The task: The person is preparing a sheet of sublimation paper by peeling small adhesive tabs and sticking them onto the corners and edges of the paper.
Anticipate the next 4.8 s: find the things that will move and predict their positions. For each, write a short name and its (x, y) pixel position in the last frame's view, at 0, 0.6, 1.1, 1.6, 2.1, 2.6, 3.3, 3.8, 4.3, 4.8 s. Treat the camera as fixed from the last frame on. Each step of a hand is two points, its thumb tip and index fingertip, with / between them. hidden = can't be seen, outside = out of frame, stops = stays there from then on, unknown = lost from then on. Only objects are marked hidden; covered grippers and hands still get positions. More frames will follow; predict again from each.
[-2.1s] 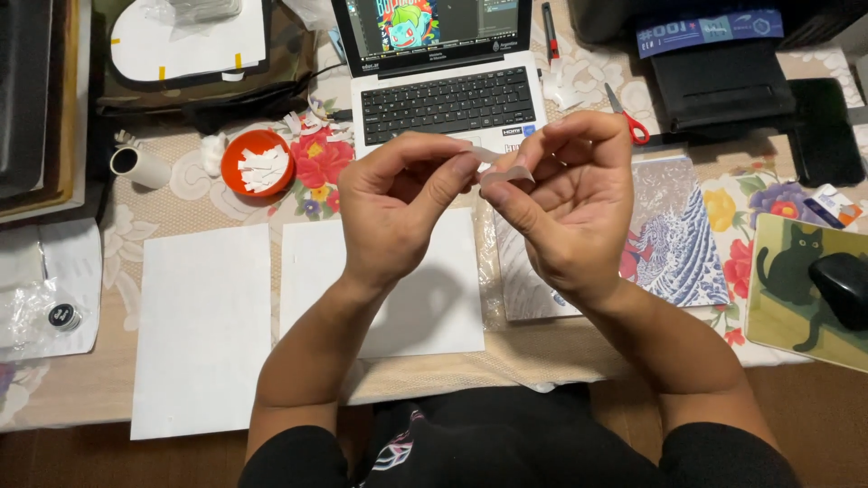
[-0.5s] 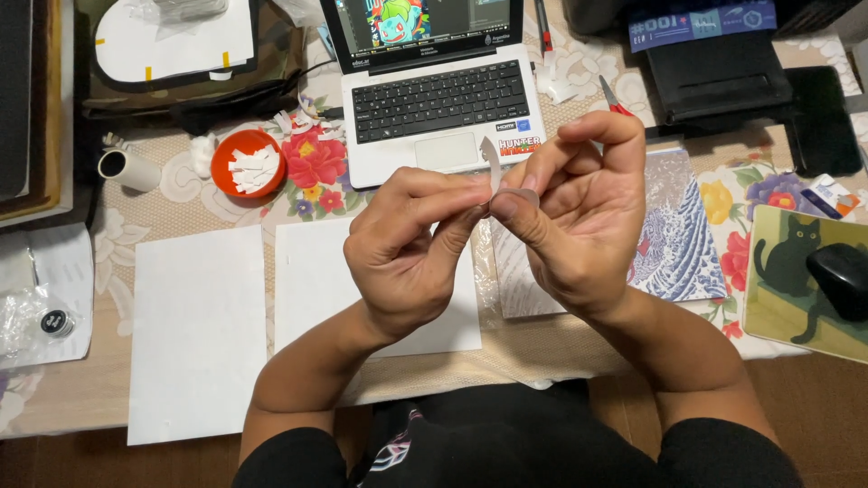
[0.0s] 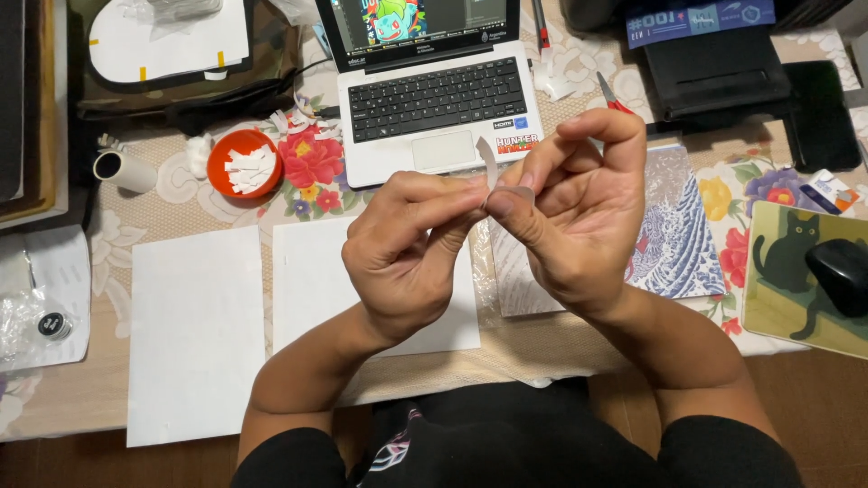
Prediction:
small white adhesive strip: (491, 179) (497, 179) (504, 190) (506, 201) (506, 189) (488, 183) (489, 186) (494, 193) (496, 198) (505, 199)
left hand: (476, 208)/(477, 196) (493, 222)/(483, 198) (487, 222)/(480, 209) (474, 227)/(475, 216) (479, 212)/(471, 201) (473, 203)/(468, 186) (473, 203)/(468, 190) (477, 204)/(467, 192) (482, 209)/(468, 195) (484, 209)/(471, 200)
right hand: (496, 197)/(569, 136) (497, 191)/(576, 129) (495, 210)/(561, 140) (493, 216)/(539, 157) (496, 210)/(553, 179) (491, 201)/(507, 185) (486, 198)/(501, 186) (485, 204)/(500, 199) (486, 209)/(504, 201) (506, 211)/(581, 203)

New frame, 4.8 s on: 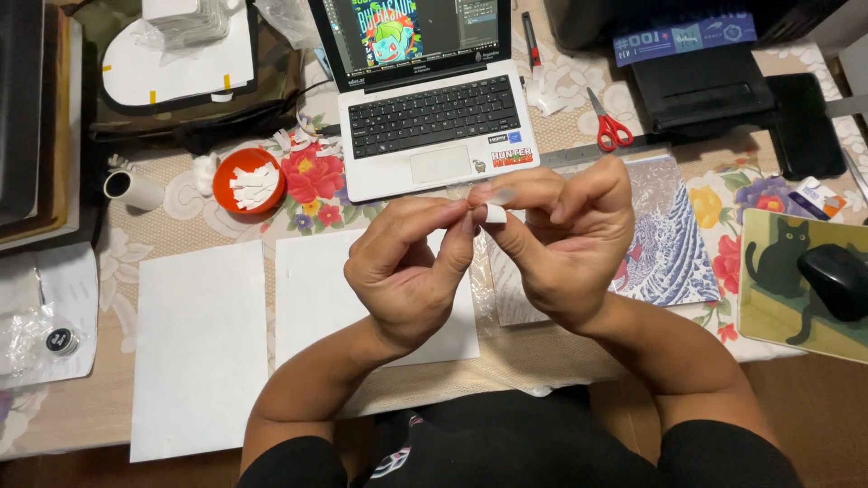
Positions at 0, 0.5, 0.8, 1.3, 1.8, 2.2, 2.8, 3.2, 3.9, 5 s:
small white adhesive strip: (494, 209) (484, 210) (470, 202) (483, 215) (500, 224) (481, 223) (501, 216) (508, 229) (519, 237) (500, 213)
left hand: (475, 219)/(461, 210) (477, 225)/(464, 216) (464, 218)/(450, 210) (480, 227)/(472, 220) (496, 241)/(465, 224) (477, 239)/(424, 216) (499, 239)/(497, 229) (507, 247)/(499, 244) (506, 247)/(509, 240) (485, 222)/(482, 224)
right hand: (495, 220)/(565, 211) (505, 197)/(565, 186) (610, 148)/(653, 115) (509, 193)/(498, 210) (536, 172)/(503, 217) (499, 203)/(489, 216) (515, 194)/(505, 218) (518, 186)/(505, 227) (538, 184)/(518, 232) (507, 192)/(520, 214)

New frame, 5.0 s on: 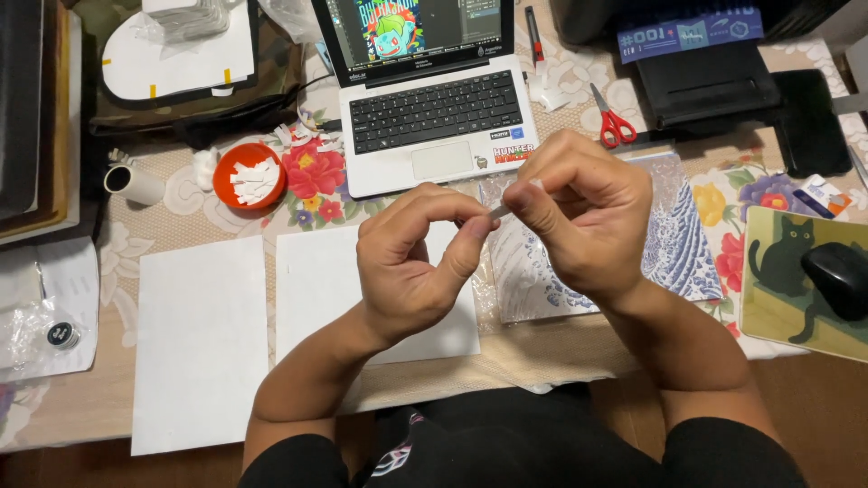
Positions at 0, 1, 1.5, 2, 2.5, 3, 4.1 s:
white sublimation paper sheet: (377, 294) (377, 294) (377, 294) (365, 297) (220, 184) (295, 115) (312, 128)
left hand: (486, 219)/(483, 221) (237, 193)/(246, 186) (367, 363)/(381, 360) (374, 384)/(385, 388) (462, 416)/(470, 357) (406, 200)/(360, 165) (414, 196)/(419, 233)
right hand: (509, 189)/(522, 211) (425, 269)/(424, 203) (420, 258)/(427, 213) (410, 248)/(401, 221) (414, 168)/(420, 136) (446, 152)/(462, 124) (454, 218)/(473, 225)

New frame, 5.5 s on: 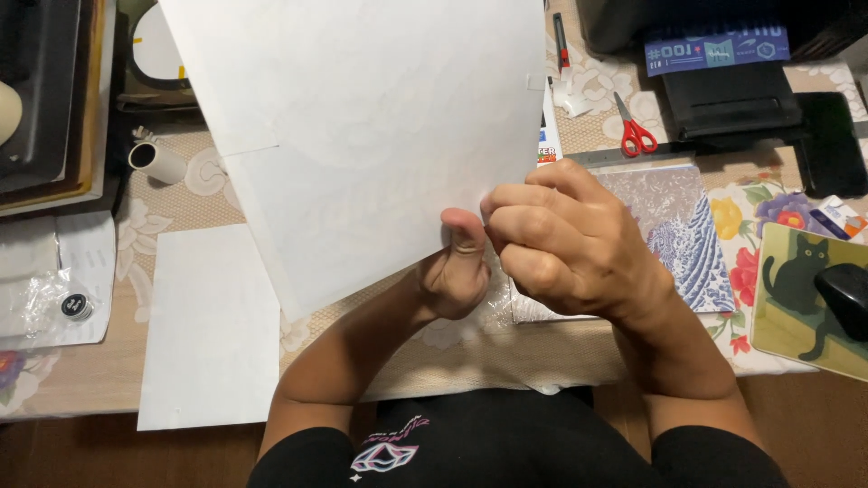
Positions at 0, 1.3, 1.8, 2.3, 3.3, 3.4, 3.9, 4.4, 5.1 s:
white sublimation paper sheet: (366, 129) (383, 133) (392, 131) (377, 136) (400, 98) (408, 88) (365, 101) (319, 109) (345, 115)
small white adhesive tab backing: hidden hidden hidden hidden hidden hidden (467, 201) (449, 213) (456, 199)
left hand: (500, 210)/(479, 234) (487, 214)/(523, 224) (500, 245)/(529, 252) (490, 201)/(485, 223) (489, 199)/(521, 198) (478, 178)/(505, 203) (443, 181)/(489, 220) (401, 166)/(452, 203) (413, 183)/(451, 157)
right hand: (507, 240)/(513, 256) (523, 234)/(530, 256) (505, 252)/(511, 267) (511, 246)/(531, 269) (514, 211)/(523, 238) (510, 199)/(523, 235) (490, 195)/(501, 238) (469, 214)/(484, 254) (456, 220)/(462, 199)

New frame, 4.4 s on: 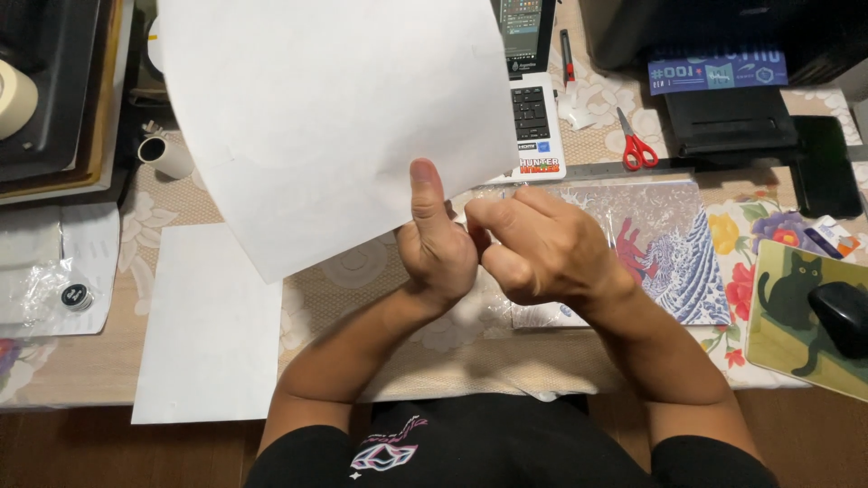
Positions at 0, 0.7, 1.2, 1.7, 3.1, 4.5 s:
white sublimation paper sheet: (339, 111) (365, 118) (418, 118) (479, 112) (173, 258) (373, 242)
small white adhesive tab backing: (464, 217) (471, 203) hidden hidden (754, 64) (833, 238)
left hand: (415, 170)/(463, 209) (428, 186)/(465, 163) (457, 201)/(489, 171) (477, 212)/(501, 175) (168, 298)/(151, 231) (398, 282)/(393, 324)
right hand: (482, 218)/(496, 258) (470, 224)/(477, 204) (488, 228)/(488, 211) (495, 231)/(495, 196) (757, 61)/(776, 50) (844, 230)/(854, 217)

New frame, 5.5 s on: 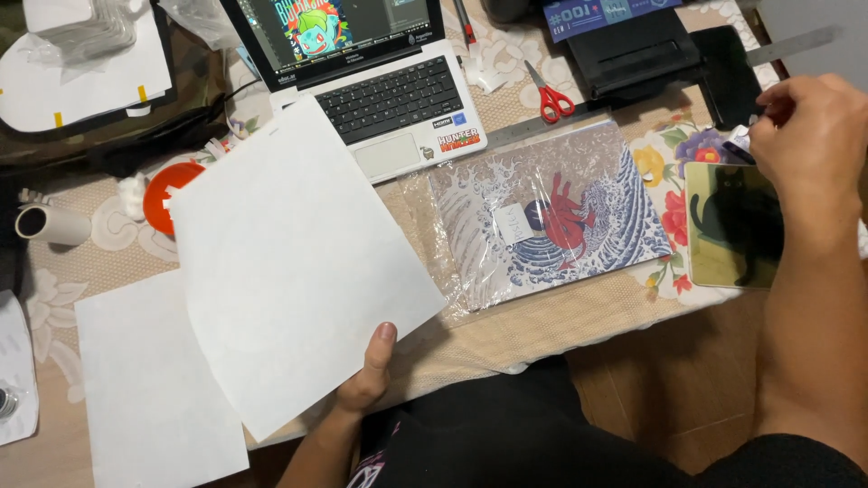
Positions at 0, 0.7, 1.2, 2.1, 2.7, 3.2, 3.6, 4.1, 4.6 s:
white sublimation paper sheet: (298, 264) (363, 219) (314, 209) (286, 205) (307, 207) (292, 209) (299, 208) (298, 204) (305, 204)
small white adhesive tab backing: hidden (479, 230) (503, 204) (745, 138) (564, 157) (727, 137) (742, 138) stops
left hand: (392, 335)/(376, 294) (412, 352)/(415, 311) (357, 332)/(330, 281) (342, 311)/(309, 284) (355, 316)/(339, 271) (342, 310)/(319, 271) (347, 310)/(326, 273) (346, 314)/(319, 274) (346, 316)/(327, 278)
right hand: (769, 119)/(763, 102) (487, 229)/(482, 202) (517, 185)/(523, 189) (738, 125)/(760, 123) (582, 169)/(574, 159) (735, 118)/(733, 117) (742, 129)/(751, 124) (738, 130)/(759, 115) (754, 140)/(757, 119)

